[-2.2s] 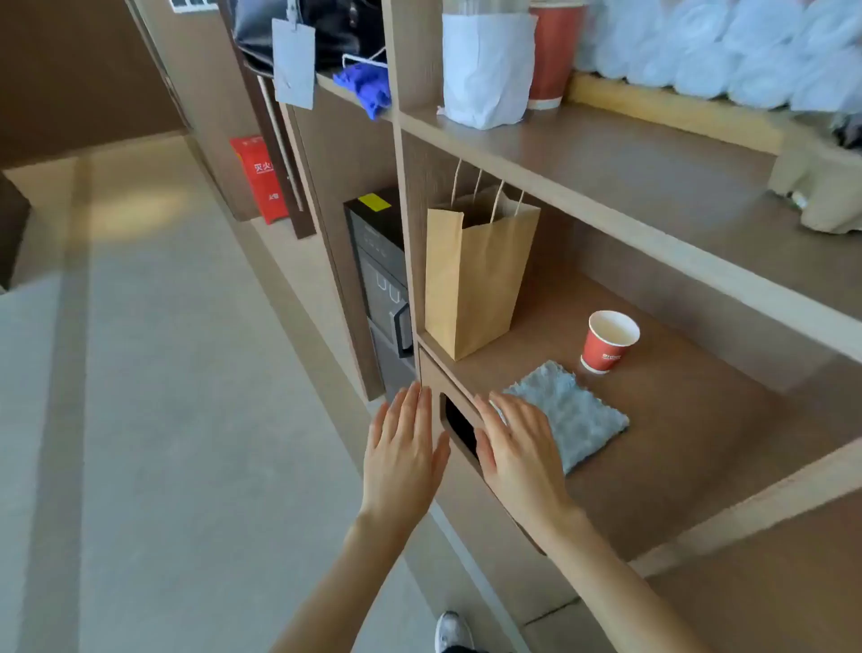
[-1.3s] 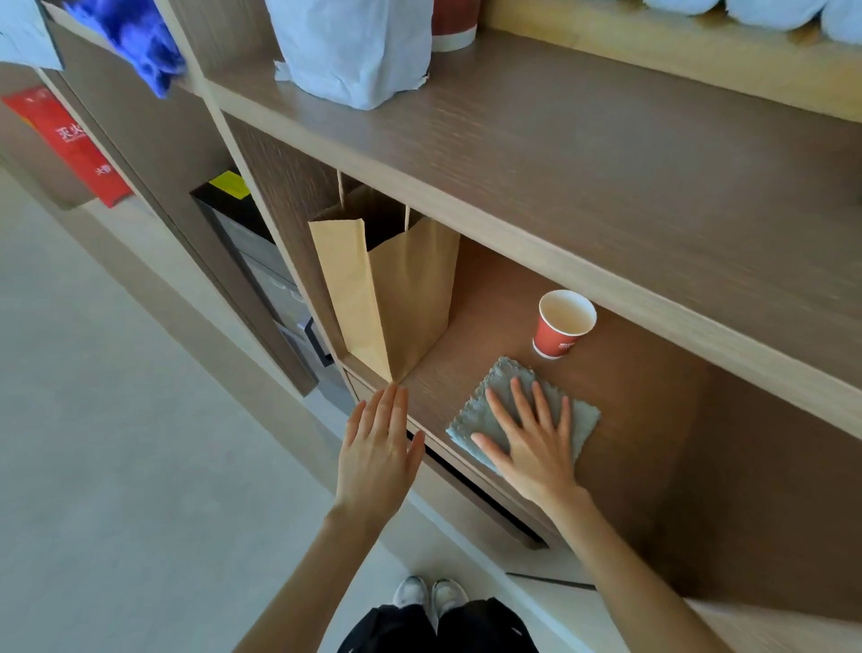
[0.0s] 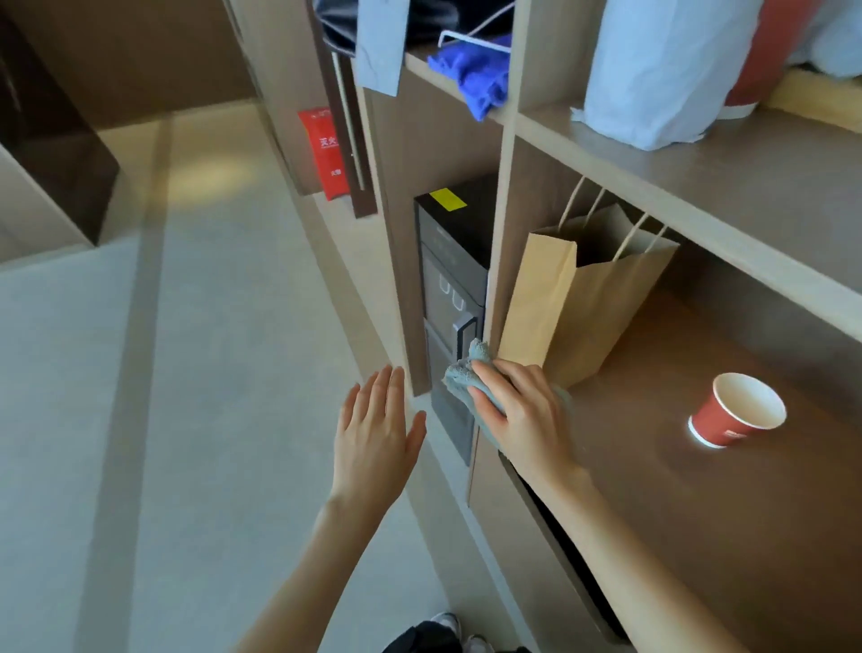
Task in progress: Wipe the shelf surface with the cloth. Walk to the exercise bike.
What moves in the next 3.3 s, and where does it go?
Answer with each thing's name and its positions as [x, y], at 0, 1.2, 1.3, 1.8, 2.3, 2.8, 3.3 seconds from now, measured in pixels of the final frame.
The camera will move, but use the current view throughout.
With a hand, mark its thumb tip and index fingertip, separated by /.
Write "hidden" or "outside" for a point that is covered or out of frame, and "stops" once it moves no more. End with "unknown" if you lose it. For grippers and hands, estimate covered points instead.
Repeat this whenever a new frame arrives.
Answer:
gray-green cleaning cloth: [492, 386] outside outside outside outside outside outside
left hand: [415, 417]/[391, 378] outside outside outside outside outside outside
right hand: [478, 380]/[478, 361] outside outside outside outside outside outside

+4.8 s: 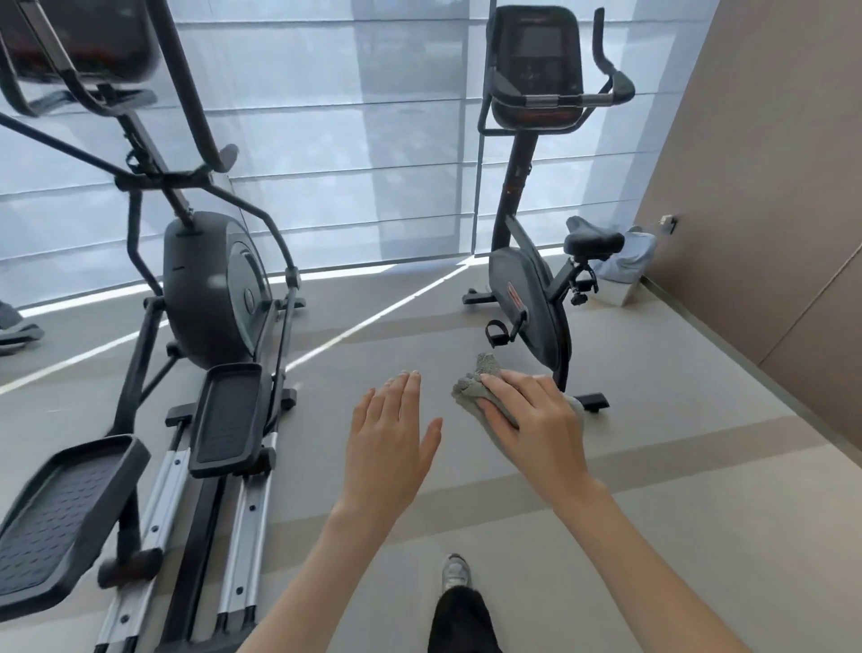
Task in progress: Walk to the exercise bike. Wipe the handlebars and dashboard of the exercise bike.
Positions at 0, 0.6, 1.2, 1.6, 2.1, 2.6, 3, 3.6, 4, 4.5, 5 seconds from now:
gray-green cleaning cloth: [501, 399] [457, 222] [427, 154] [427, 139] [439, 109] [447, 105] [457, 89] [471, 40] [489, 6] [503, 10] [504, 5]
left hand: [432, 423]/[409, 380] [419, 246]/[406, 223] [403, 172]/[395, 155] [407, 150]/[400, 138] [423, 120]/[418, 109] [433, 114]/[432, 105] [448, 92]/[452, 87] [477, 51]/[483, 41] [486, 50]/[493, 39] stops
right hand: [485, 392]/[490, 377] [447, 222]/[452, 212] [421, 155]/[424, 149] [422, 140]/[425, 133] [434, 108]/[438, 105] [444, 103]/[447, 102] [453, 88]/[459, 88] [471, 40]/[474, 34] [489, 4]/outside [502, 11]/outside [502, 15]/[507, 1]

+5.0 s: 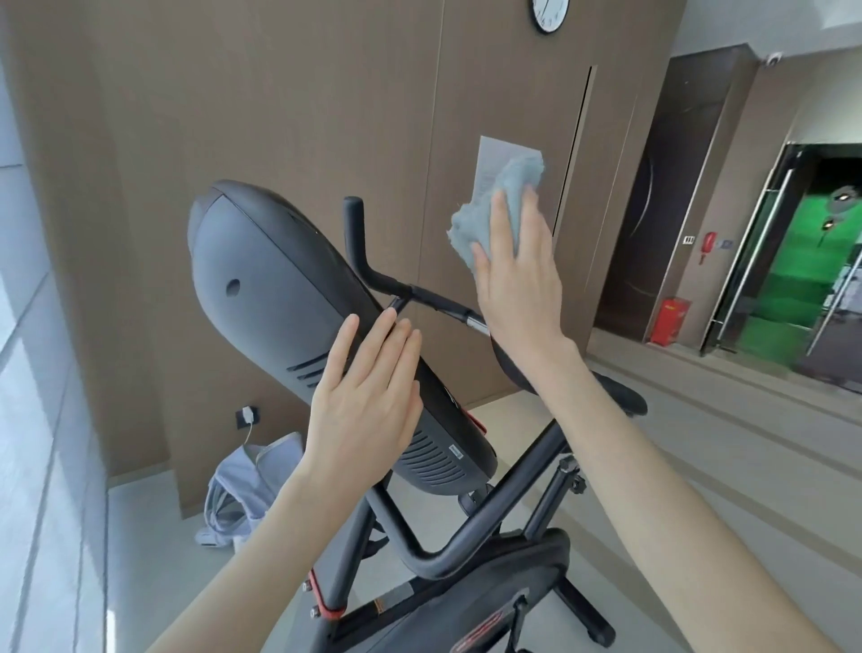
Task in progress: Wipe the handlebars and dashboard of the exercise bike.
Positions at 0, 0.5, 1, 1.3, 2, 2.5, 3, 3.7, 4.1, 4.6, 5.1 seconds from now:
gray-green cleaning cloth: [496, 213] [496, 268] [503, 259] [508, 315] [503, 303] [482, 216] [494, 272] [486, 246] [508, 309] [479, 238] [503, 325]
left hand: [401, 370]/[400, 325] [404, 373]/[401, 332] [404, 374]/[400, 336] [402, 374]/[402, 335] [403, 372]/[403, 341] stops
right hand: [478, 242]/[499, 202] [489, 279]/[529, 236] [482, 296]/[487, 247] [489, 332]/[509, 290] [500, 300]/[538, 253] [491, 199]/[499, 163] [484, 292]/[521, 250] [487, 241]/[531, 199] [502, 313]/[533, 280] [476, 242]/[513, 195] [490, 347]/[533, 307]

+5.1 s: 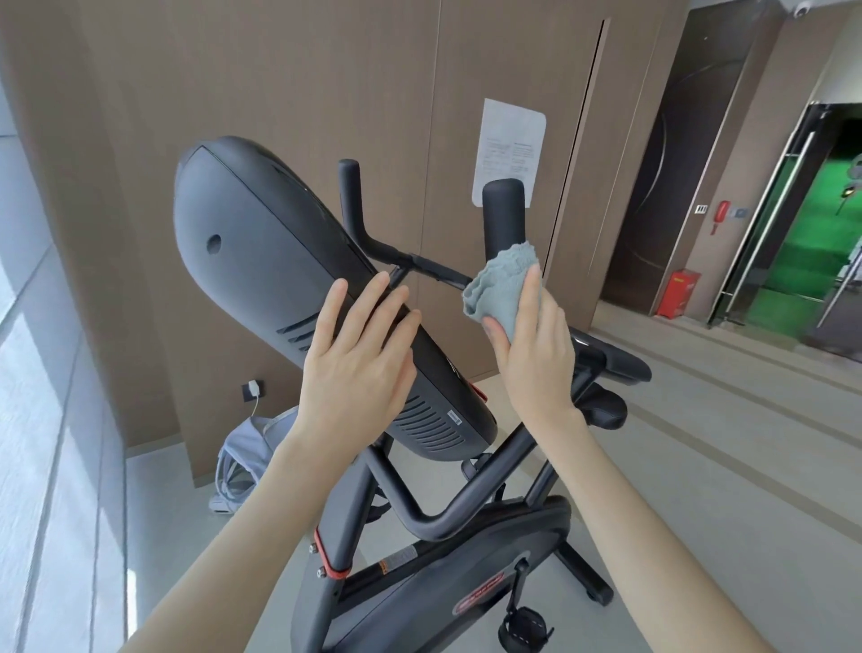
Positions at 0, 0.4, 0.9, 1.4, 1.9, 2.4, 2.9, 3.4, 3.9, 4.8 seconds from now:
gray-green cleaning cloth: [501, 287] [530, 204] [503, 261] [542, 289] [491, 217] [538, 259] [485, 200] [518, 305] [498, 178] [560, 300]
right hand: [487, 310]/[533, 268] [525, 207]/[572, 166] [501, 263]/[526, 231] [547, 291]/[571, 253] [481, 232]/[533, 188] [544, 265]/[573, 224] [491, 199]/[533, 150] [513, 313]/[525, 284] [496, 183]/[529, 152] [548, 307]/[575, 274]

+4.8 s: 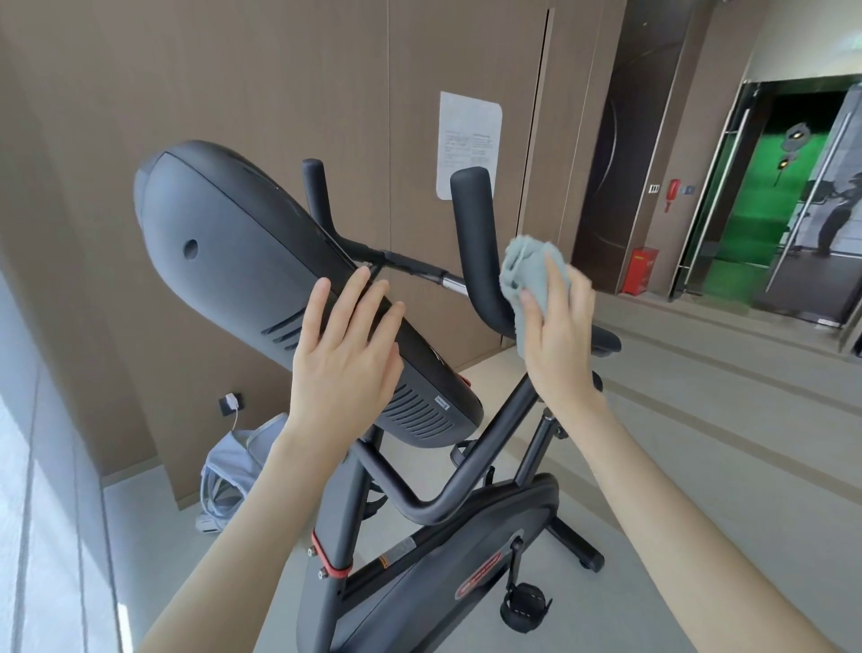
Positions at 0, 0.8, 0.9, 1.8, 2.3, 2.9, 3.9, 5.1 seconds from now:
gray-green cleaning cloth: [532, 280] [506, 297] [516, 313] [483, 247] [547, 321] [472, 201] [564, 269] [555, 312]
left hand: [383, 331]/[383, 298] [461, 290]/[450, 246] [495, 295]/[484, 252] [468, 292]/[449, 245] [490, 299]/[476, 249] [442, 327]/[422, 277] [485, 337]/[467, 290] [501, 341]/[487, 296]
right hand: [522, 287]/[544, 255] [516, 320]/[512, 290] [533, 331]/[529, 303] [485, 231]/[461, 216] [558, 329]/[549, 315] [462, 228]/[500, 175] [560, 264]/[554, 237] [557, 311]/[548, 280]

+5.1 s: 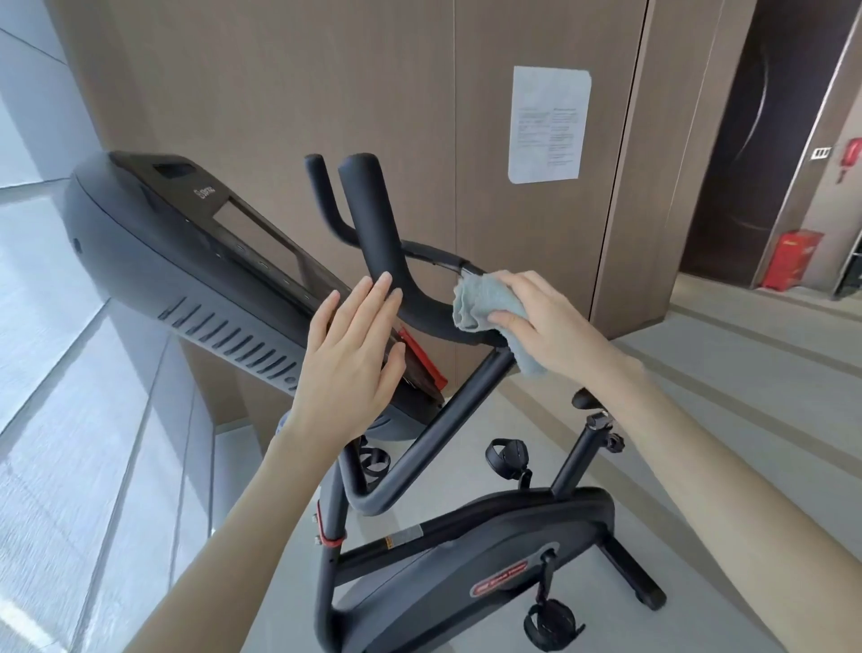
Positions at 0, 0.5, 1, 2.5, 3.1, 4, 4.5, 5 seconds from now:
gray-green cleaning cloth: [492, 310] [449, 322] [485, 335] [415, 201] [404, 281] [518, 335] [583, 334] [533, 325]
left hand: [395, 338]/[390, 290] [414, 345]/[411, 291] [430, 343]/[419, 300] [388, 327]/[365, 272] [399, 324]/[379, 270] [485, 355]/[461, 313] [496, 355]/[477, 316] [508, 350]/[483, 312]
right hand: [489, 308]/[491, 273] [447, 346]/[463, 290] [510, 343]/[501, 309] [416, 161]/[402, 189] [400, 291]/[395, 270] [531, 340]/[494, 313] [593, 359]/[565, 320] [537, 328]/[509, 303]

